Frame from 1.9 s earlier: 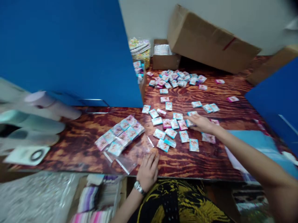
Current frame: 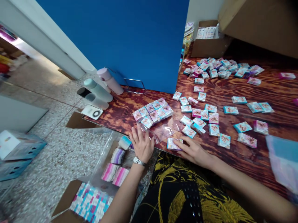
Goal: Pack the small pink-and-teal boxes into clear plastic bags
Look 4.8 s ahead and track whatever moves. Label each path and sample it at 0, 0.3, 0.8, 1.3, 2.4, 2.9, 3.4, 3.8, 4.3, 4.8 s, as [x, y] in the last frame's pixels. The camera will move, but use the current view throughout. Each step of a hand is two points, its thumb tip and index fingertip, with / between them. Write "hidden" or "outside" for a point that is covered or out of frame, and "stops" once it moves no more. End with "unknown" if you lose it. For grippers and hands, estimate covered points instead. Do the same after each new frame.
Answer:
small pink-and-teal box: [174, 144] [161, 139] [151, 135] [144, 131] [145, 131] [145, 130] [146, 132] [145, 130] [144, 130] [141, 128]
left hand: [153, 138]/[150, 131] [153, 132]/[145, 123] [144, 139]/[142, 131] [142, 138]/[137, 132] [139, 136]/[140, 137] [142, 137]/[142, 137] [143, 138]/[144, 138] [143, 137]/[142, 136] [145, 140]/[142, 133] [143, 138]/[141, 133]
right hand: [181, 151]/[174, 141] [168, 145]/[161, 137] [159, 141]/[151, 132] [151, 136]/[143, 129] [151, 137]/[146, 129] [149, 136]/[146, 128] [149, 137]/[147, 129] [149, 136]/[149, 129] [148, 137]/[147, 130] [151, 133]/[143, 130]

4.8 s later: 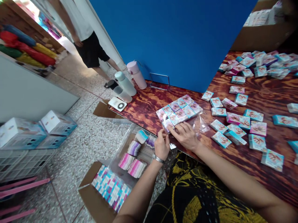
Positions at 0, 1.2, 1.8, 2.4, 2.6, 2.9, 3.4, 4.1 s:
small pink-and-teal box: [168, 125] [163, 122] [163, 122] [163, 122] [163, 122] hidden hidden hidden
clear plastic bag of small boxes: [180, 114] [176, 114] [174, 116] [177, 117] [179, 117] [179, 113] [234, 108] [237, 112]
left hand: [167, 136]/[166, 130] [176, 137]/[175, 125] [209, 151]/[205, 133] [192, 154]/[191, 144] [163, 134]/[148, 125] [175, 121]/[161, 110] [223, 117]/[207, 102] [217, 131]/[208, 130]
right hand: [177, 133]/[169, 128] [189, 120]/[186, 105] [189, 119]/[184, 107] [185, 128]/[180, 114] [183, 132]/[176, 125] [187, 129]/[182, 122] [237, 126]/[233, 118] [214, 138]/[210, 136]

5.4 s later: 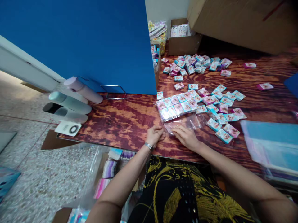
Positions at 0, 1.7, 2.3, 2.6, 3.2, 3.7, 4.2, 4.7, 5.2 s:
left hand: [166, 128]/[161, 128] [167, 137]/[169, 130] [178, 134]/[181, 129] [180, 132]/[180, 131] [180, 129]/[180, 122] [175, 123]/[176, 122] [174, 122]/[175, 122] [171, 112]/[169, 113] [169, 109]/[173, 108]
right hand: [174, 134]/[171, 132] [239, 204]/[231, 204] [235, 165]/[223, 164] [203, 141]/[199, 141] [193, 125]/[188, 124] [195, 118]/[190, 117] [194, 115]/[189, 116] [189, 106]/[189, 107] [183, 105]/[185, 105]

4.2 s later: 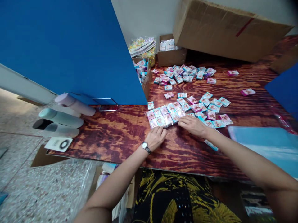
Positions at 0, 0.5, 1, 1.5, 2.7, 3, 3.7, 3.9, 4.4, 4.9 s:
left hand: [164, 133]/[165, 132] [160, 123]/[159, 124] [159, 120]/[163, 118] [159, 123]/[167, 119] [155, 124]/[165, 119] [156, 124]/[166, 119] [156, 125]/[164, 121] [156, 124]/[162, 120] [154, 144]/[148, 134] [140, 129]/[142, 131]
right hand: [183, 125]/[179, 125] [177, 116]/[178, 117] [172, 115]/[175, 114] [174, 112]/[175, 113] [181, 111]/[182, 114] [180, 112]/[180, 111] [168, 122]/[167, 111] [160, 119]/[157, 109] [156, 124]/[151, 115] [156, 125]/[151, 118]

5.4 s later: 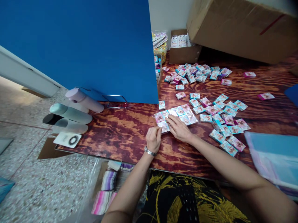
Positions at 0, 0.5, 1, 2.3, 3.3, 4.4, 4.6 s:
clear plastic bag of small boxes: [176, 118] [175, 117] [176, 117] [182, 118] [120, 141] [131, 114] [131, 114]
left hand: [160, 129]/[160, 130] [156, 125]/[157, 128] [156, 124]/[156, 128] [173, 137]/[169, 123] [131, 148]/[125, 133] [179, 115]/[177, 107] [179, 116]/[178, 108]
right hand: [170, 126]/[165, 119] [169, 126]/[165, 119] [169, 127]/[165, 120] [168, 130]/[165, 119] [176, 145]/[172, 135] [194, 142]/[189, 134] [256, 134]/[261, 127]

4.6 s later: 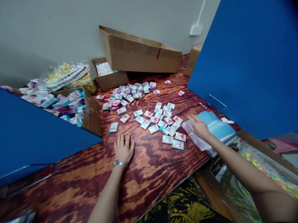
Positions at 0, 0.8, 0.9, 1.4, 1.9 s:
empty clear plastic bag: [205, 128] [200, 129] [198, 127] [149, 154] [134, 166]
left hand: [132, 143]/[128, 136] [137, 140]/[134, 134] [143, 138]/[141, 132] [137, 148]/[136, 149] unknown
right hand: [186, 126]/[187, 119] [195, 122]/[194, 121] [192, 122]/[190, 120] [161, 148]/[156, 142] [138, 173]/[132, 162]

